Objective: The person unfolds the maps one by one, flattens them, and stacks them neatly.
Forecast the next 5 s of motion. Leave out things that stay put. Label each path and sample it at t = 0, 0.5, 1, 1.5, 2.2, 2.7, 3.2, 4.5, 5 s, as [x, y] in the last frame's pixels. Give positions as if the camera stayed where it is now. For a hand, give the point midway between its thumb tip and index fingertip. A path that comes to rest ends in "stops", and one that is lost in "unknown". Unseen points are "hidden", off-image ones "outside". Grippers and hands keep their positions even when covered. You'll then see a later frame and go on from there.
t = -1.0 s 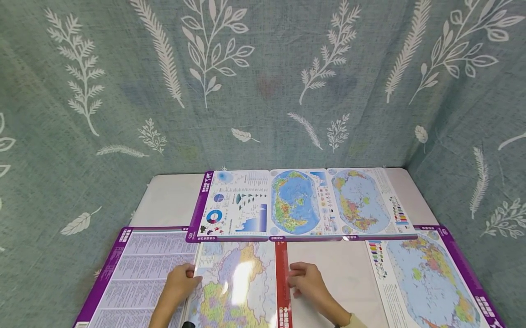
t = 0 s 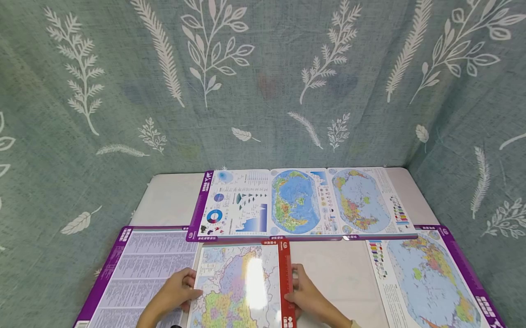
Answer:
red-edged folding China map: [242, 288] [244, 285] [245, 283] [247, 280] [248, 279] [250, 278] [252, 277] [257, 271] [260, 268]
left hand: [193, 284] [191, 285] [191, 280] [193, 275] [195, 273] [197, 272] [199, 269] [200, 258] [201, 252]
right hand: [276, 279] [278, 276] [280, 272] [283, 269] [286, 267] [287, 266] [291, 264] [301, 257] [306, 251]

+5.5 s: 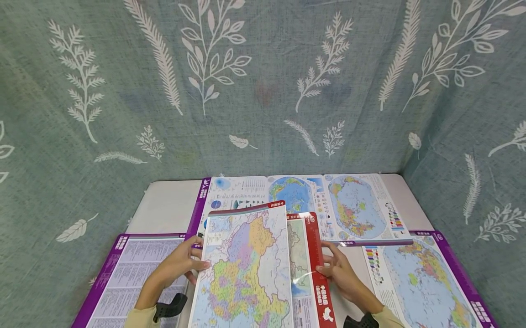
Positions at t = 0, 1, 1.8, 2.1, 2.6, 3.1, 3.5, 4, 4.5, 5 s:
red-edged folding China map: [261, 271] [265, 264] [269, 258] [270, 255] [272, 251] [274, 245] [275, 241] [277, 235] [278, 228] [281, 223]
left hand: [200, 254] [199, 247] [200, 239] [199, 237] [200, 234] [200, 230] [199, 227] [199, 220] [198, 215] [198, 211]
right hand: [306, 253] [314, 244] [321, 237] [324, 235] [328, 231] [332, 226] [334, 222] [340, 217] [345, 211] [352, 208]

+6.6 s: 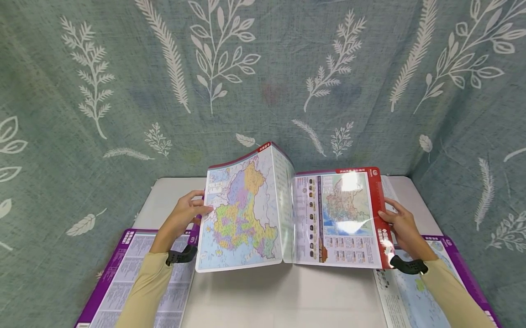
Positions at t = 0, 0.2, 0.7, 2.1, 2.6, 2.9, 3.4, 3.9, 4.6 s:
red-edged folding China map: [288, 212] [290, 210] [294, 206] [298, 200] [300, 200] [301, 200] [303, 201] stops
left hand: [203, 200] [203, 198] [204, 194] [203, 189] [202, 189] [201, 189] [197, 190] stops
right hand: [370, 202] [373, 200] [381, 196] [393, 188] [397, 187] [400, 187] [404, 187] stops

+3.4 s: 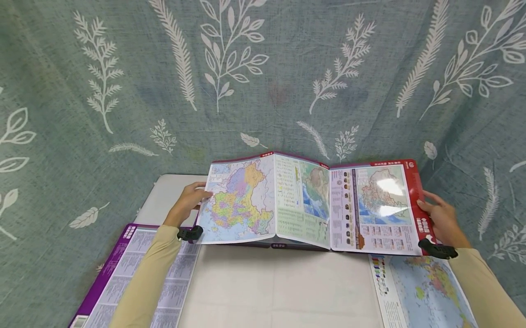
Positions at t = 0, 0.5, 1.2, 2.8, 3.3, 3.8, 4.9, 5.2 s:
red-edged folding China map: [306, 203] [306, 205] [305, 206] [307, 214] stops
left hand: [201, 188] [199, 187] [197, 186] [203, 190] [203, 195] [204, 199] [198, 200] [196, 200]
right hand: [407, 193] [409, 192] [410, 191] [408, 203] [401, 210] [391, 218] [376, 209] [370, 208]

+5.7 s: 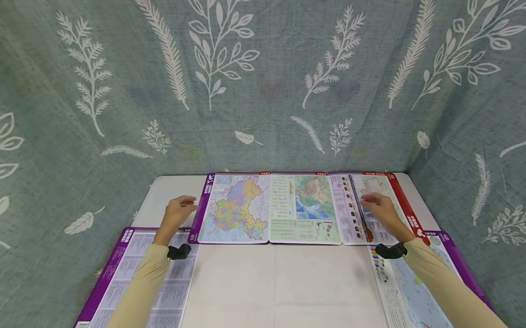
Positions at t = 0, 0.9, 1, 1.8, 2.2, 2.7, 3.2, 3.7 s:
left hand: [187, 202] [165, 212] [163, 213] [129, 232] [112, 244] [99, 255] [101, 264] unknown
right hand: [350, 198] [319, 209] [318, 210] [284, 224] [266, 236] [247, 251] [229, 265] [211, 275]

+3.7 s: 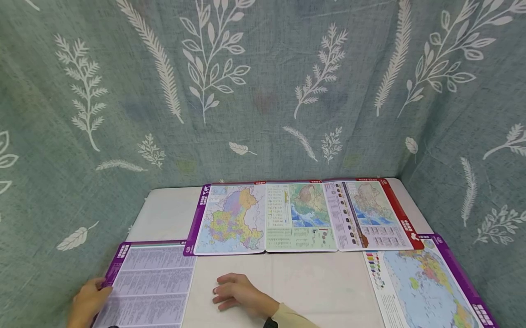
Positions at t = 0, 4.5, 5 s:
right hand: [207, 287] [203, 284] [209, 270]

